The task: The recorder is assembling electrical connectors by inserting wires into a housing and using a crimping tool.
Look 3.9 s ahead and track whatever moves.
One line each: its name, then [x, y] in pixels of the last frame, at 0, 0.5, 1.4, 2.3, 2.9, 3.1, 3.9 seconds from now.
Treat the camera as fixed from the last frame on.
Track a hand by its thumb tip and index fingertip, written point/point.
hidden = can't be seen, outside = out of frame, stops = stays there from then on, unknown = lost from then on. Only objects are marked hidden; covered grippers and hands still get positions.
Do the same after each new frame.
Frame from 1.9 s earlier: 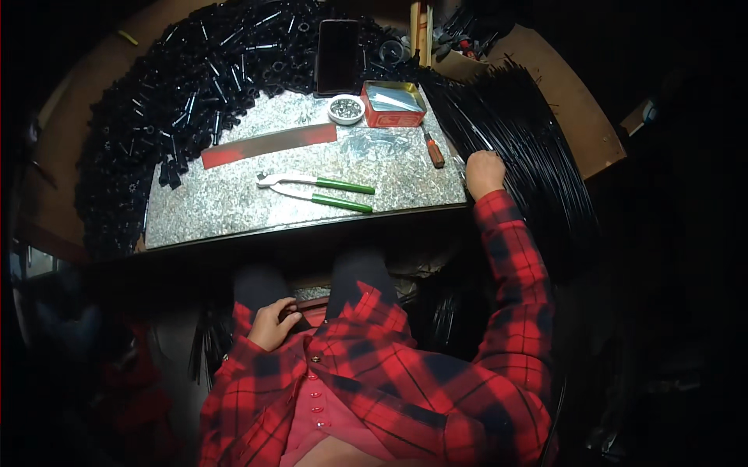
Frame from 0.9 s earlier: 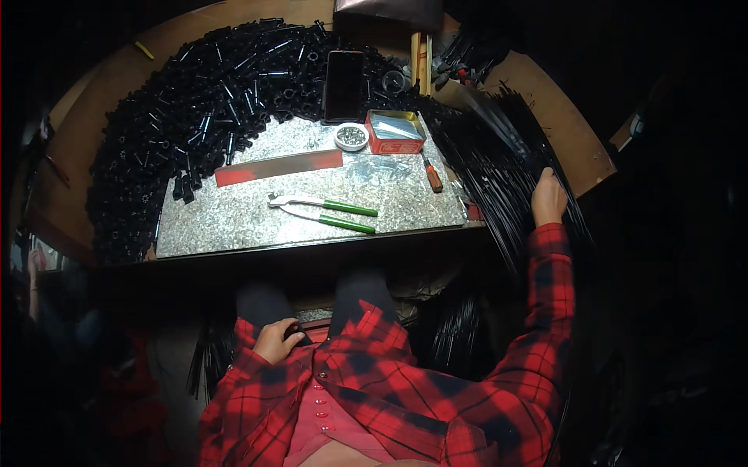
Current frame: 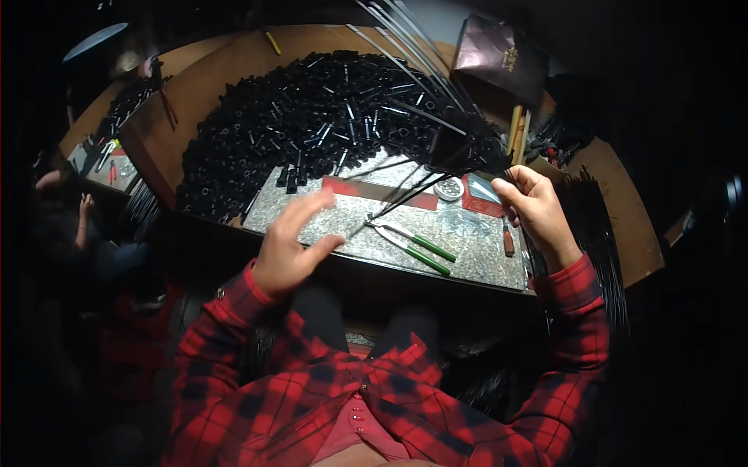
bunch of thin black rods: [491, 161] [382, 174] [360, 181] [364, 214] [343, 212] [355, 215] [371, 213]
left hand: [337, 241]/[333, 200] [397, 217]/[357, 140] [375, 193]/[366, 158] [375, 223]/[381, 198] [338, 198]/[344, 185] [353, 202]/[359, 195] [367, 201]/[380, 178]
right hand: [496, 182]/[502, 189] [388, 195]/[399, 194] [400, 144]/[403, 157] [398, 223]/[397, 229] [560, 256]/[563, 258] [571, 226]/[575, 229] [418, 255]/[422, 234]

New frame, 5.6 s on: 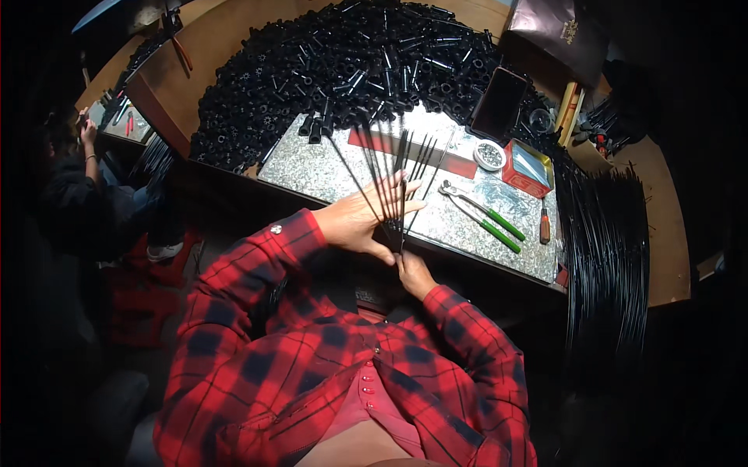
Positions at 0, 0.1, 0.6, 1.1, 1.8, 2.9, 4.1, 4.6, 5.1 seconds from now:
bunch of thin black rods: [394, 222] [408, 211] [411, 215] [408, 211] [407, 206] [407, 198] [411, 186] stops
left hand: [391, 247]/[426, 207] [400, 253]/[433, 217] [404, 244]/[426, 208] [410, 241]/[431, 209] [413, 244]/[431, 199] [404, 240]/[419, 198] [402, 251]/[414, 183] [403, 252]/[421, 193] [402, 249]/[423, 197]
right hand: [393, 259]/[394, 257] [396, 260]/[394, 256] [415, 256]/[416, 249] [436, 167]/[444, 160] [440, 140]/[445, 137] [409, 251]/[408, 232] [520, 156]/[518, 149] [542, 169]/[540, 169] [542, 161]/[539, 156]

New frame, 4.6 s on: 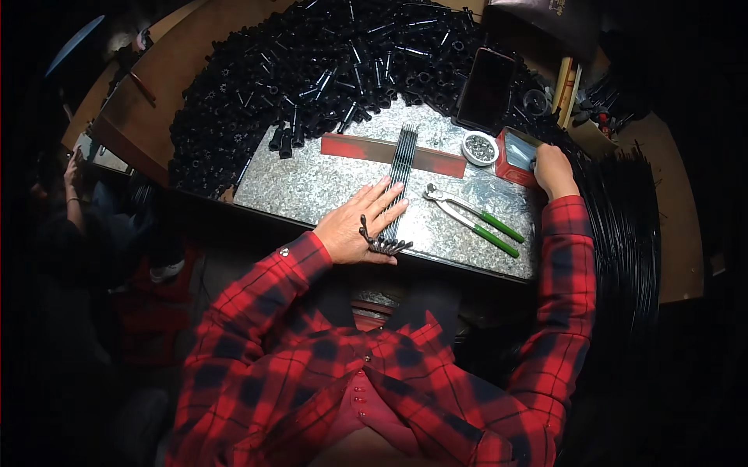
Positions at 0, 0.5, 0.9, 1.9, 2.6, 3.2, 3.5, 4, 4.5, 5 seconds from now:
right hand: [542, 158]/[540, 158] [541, 151]/[537, 145] [455, 152]/[445, 139] [455, 142]/[452, 138] [437, 139]/[433, 135] [543, 161]/[544, 160] [548, 163]/[546, 162] [465, 140]/[453, 129] [448, 144]/[439, 135] [447, 143]/[438, 133]

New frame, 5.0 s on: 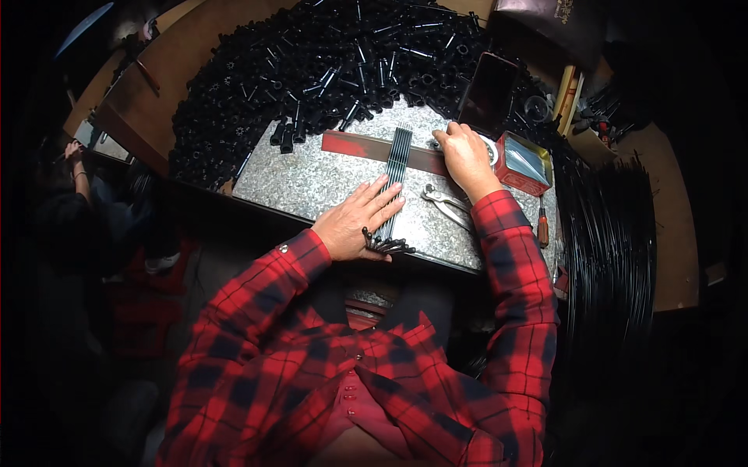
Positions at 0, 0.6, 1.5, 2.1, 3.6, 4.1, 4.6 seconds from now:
bunch of thin black rods: [393, 189] hidden hidden [391, 190] [375, 216] [364, 234] [393, 225]
thin silver wire: hidden hidden hidden [420, 132] [495, 188] [450, 225] [449, 224]
right hand: [447, 144]/[438, 135] [445, 143]/[439, 136] [446, 142]/[431, 130] [435, 141]/[422, 128] [520, 189]/[516, 178] [490, 246]/[463, 219] [488, 254]/[467, 225]

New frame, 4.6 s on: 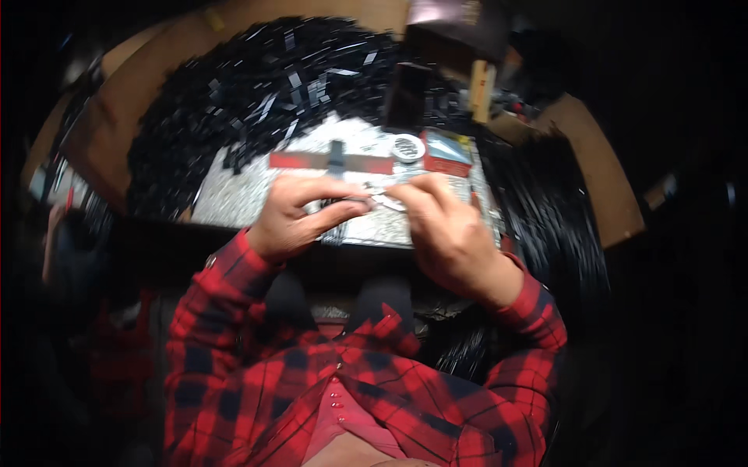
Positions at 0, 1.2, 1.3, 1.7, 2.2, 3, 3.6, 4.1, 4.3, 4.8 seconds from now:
bunch of thin black rods: [335, 208] [321, 223] [323, 224] [335, 239] [344, 254] [287, 227] [314, 201] [367, 212] [367, 206] [334, 245]
thin silver wire: [379, 195] [377, 222] [374, 221] hidden hidden hidden hidden hidden hidden hidden
left hand: [357, 210]/[363, 196] [363, 247]/[366, 222] [363, 247]/[366, 221] [366, 270]/[372, 226] [361, 269]/[366, 228] [240, 208]/[253, 209] [290, 295]/[298, 293] [300, 306]/[310, 292] [312, 313]/[319, 298] [274, 215]/[272, 193]
right hand: [416, 213]/[392, 191] [419, 236]/[393, 214] [414, 230]/[388, 209] [363, 238]/[348, 220] [435, 211]/[436, 194] [293, 278]/[279, 266] [370, 140]/[352, 157] [378, 154]/[367, 168] [343, 226]/[351, 227] [315, 273]/[321, 273]

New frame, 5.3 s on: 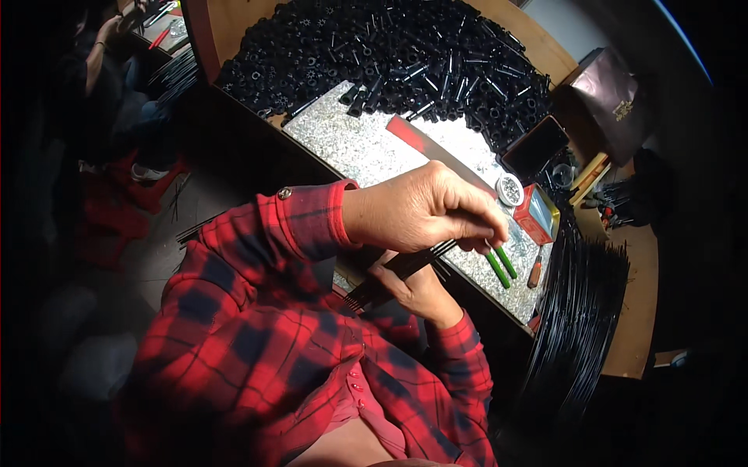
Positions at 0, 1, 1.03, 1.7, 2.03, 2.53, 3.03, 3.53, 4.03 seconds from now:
black plastic tubular connector: hidden hidden hidden hidden [345, 65] [399, 147] [410, 155] [410, 181] [409, 190]
left hand: [485, 237]/[508, 239] [352, 68]/[357, 41] [351, 64]/[356, 36] [340, 87]/[354, 74] [343, 64]/[349, 56] [399, 152]/[407, 136] [413, 164]/[422, 149] [408, 178]/[421, 165] [405, 185]/[420, 174]
right hand: [378, 270]/[379, 268] [411, 232]/[401, 237] [411, 233]/[401, 239] [410, 230]/[399, 235] [410, 228]/[399, 234] [409, 233]/[400, 240] [409, 231]/[400, 239] [409, 230]/[398, 236] [407, 227]/[395, 233]

